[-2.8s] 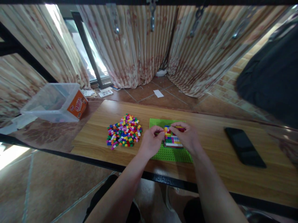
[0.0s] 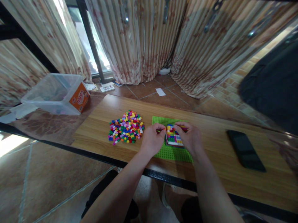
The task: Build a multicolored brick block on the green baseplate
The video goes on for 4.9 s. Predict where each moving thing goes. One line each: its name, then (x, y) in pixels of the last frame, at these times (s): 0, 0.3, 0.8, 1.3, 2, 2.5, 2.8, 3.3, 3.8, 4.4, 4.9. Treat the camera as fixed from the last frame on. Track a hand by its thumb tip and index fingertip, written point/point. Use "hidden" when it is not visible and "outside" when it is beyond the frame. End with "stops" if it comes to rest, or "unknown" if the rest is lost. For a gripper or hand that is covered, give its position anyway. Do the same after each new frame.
small orange brick: hidden hidden (166, 127) (166, 127) (182, 135) (183, 130) (195, 122) (194, 124) (180, 128) (177, 131) (178, 131)
left hand: (164, 130)/(167, 130) (164, 131)/(167, 130) (167, 128)/(167, 126) (168, 128)/(166, 126) (164, 131)/(167, 129) (169, 134)/(170, 130) (178, 145)/(168, 123) (176, 145)/(170, 123) (173, 145)/(170, 123) (176, 145)/(170, 123) (176, 146)/(170, 124)
right hand: (174, 125)/(174, 125) (174, 125)/(173, 125) (169, 128)/(167, 128) (170, 127)/(166, 128) (182, 135)/(182, 134) (185, 130)/(183, 132) (197, 123)/(194, 124) (196, 124)/(193, 124) (183, 129)/(179, 129) (179, 132)/(176, 134) (181, 132)/(179, 134)

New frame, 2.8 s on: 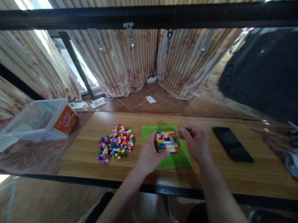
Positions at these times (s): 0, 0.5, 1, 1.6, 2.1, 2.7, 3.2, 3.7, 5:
small orange brick: (179, 127) (179, 129) (167, 135) (166, 138) (167, 138) hidden hidden hidden hidden
left hand: (168, 153)/(157, 132) (167, 153)/(158, 131) (165, 153)/(159, 131) (167, 153)/(159, 131) (168, 154)/(159, 132) (167, 155)/(159, 132) (167, 154)/(160, 132) (167, 154)/(159, 132) (132, 137)/(133, 137)
right hand: (181, 128)/(180, 129) (181, 129)/(178, 129) (170, 136)/(167, 136) (168, 139)/(166, 141) (169, 139)/(168, 140) (172, 134)/(172, 135) (167, 133)/(169, 130) (166, 133)/(166, 132) (170, 132)/(168, 131)

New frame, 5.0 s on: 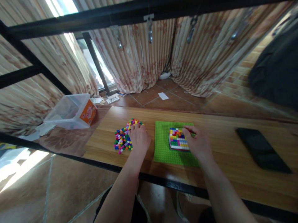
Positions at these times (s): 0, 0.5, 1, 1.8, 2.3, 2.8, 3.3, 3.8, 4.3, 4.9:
small yellow brick: hidden (168, 129) (173, 133) (185, 132) (182, 132) hidden hidden hidden hidden hidden
left hand: (145, 131)/(145, 131) (168, 128)/(167, 128) (176, 132)/(173, 132) (169, 133)/(169, 131) (171, 135)/(172, 133) (171, 136)/(173, 134) (171, 137)/(172, 135) (162, 130)/(162, 128) (134, 118)/(135, 121) (132, 121)/(132, 122)
right hand: (184, 129)/(182, 128) (178, 131)/(176, 127) (174, 135)/(170, 134) (186, 132)/(184, 133) (183, 133)/(183, 132) (182, 131)/(183, 127) (181, 132)/(184, 124) (206, 122)/(207, 121) (156, 142)/(152, 142) (143, 145)/(142, 146)

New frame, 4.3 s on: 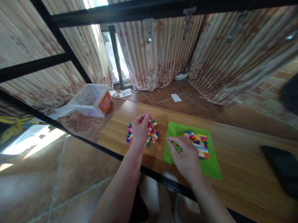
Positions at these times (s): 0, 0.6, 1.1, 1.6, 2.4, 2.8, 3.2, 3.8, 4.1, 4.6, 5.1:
small pink brick: hidden (153, 142) (199, 132) (202, 138) (208, 136) (204, 137) (202, 136) hidden hidden hidden hidden
left hand: (151, 115)/(151, 117) (149, 117)/(148, 117) (155, 119)/(154, 119) (163, 120)/(161, 122) (162, 123)/(163, 123) (162, 123)/(163, 123) (163, 124)/(164, 124) (159, 121)/(160, 121) (151, 116)/(150, 118) (146, 117)/(148, 118) (146, 119)/(147, 119)
right hand: (170, 142)/(166, 141) (154, 143)/(153, 144) (201, 132)/(200, 133) (205, 138)/(202, 140) (209, 136)/(207, 135) (201, 137)/(201, 133) (200, 137)/(200, 134) (207, 135)/(204, 132) (184, 137)/(180, 135) (151, 145)/(149, 142) (152, 141)/(151, 140)

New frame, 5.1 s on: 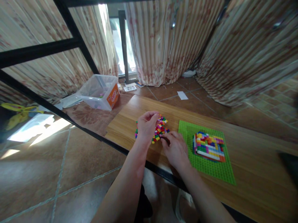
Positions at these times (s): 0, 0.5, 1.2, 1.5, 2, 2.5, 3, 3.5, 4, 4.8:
small yellow brick: hidden hidden (178, 126) (186, 127) (197, 129) (235, 136) (223, 137) (216, 140) (224, 137) hidden
left hand: (160, 115)/(161, 115) (159, 114)/(160, 114) (177, 127)/(180, 126) (185, 129)/(187, 126) (193, 132)/(197, 131) (189, 132)/(192, 129) (191, 135)/(196, 134) stops
right hand: (163, 138)/(161, 137) (157, 140)/(158, 136) (179, 128)/(174, 125) (187, 129)/(180, 124) (199, 130)/(192, 127) (235, 138)/(231, 136) (224, 139)/(219, 136) (218, 142)/(212, 141) (225, 138)/(220, 138) (210, 135)/(209, 133)

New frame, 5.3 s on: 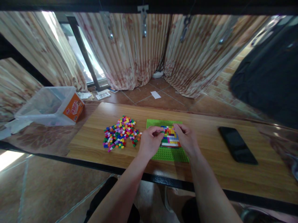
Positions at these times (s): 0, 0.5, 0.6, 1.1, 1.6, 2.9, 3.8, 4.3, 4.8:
small green brick: hidden hidden hidden hidden hidden hidden (136, 142) (157, 127) (180, 132)
left hand: (162, 134)/(165, 132) (165, 132)/(168, 130) (165, 132)/(168, 130) (164, 133)/(167, 130) (164, 133)/(165, 131) (170, 138)/(165, 125) (128, 120)/(127, 119) (138, 123)/(138, 122) (147, 126)/(149, 126)
right hand: (174, 125)/(171, 127) (174, 126)/(170, 126) (174, 126)/(171, 126) (174, 127)/(171, 126) (169, 130)/(170, 125) (180, 125)/(176, 127) (138, 142)/(133, 143) (157, 129)/(157, 128) (181, 131)/(180, 132)

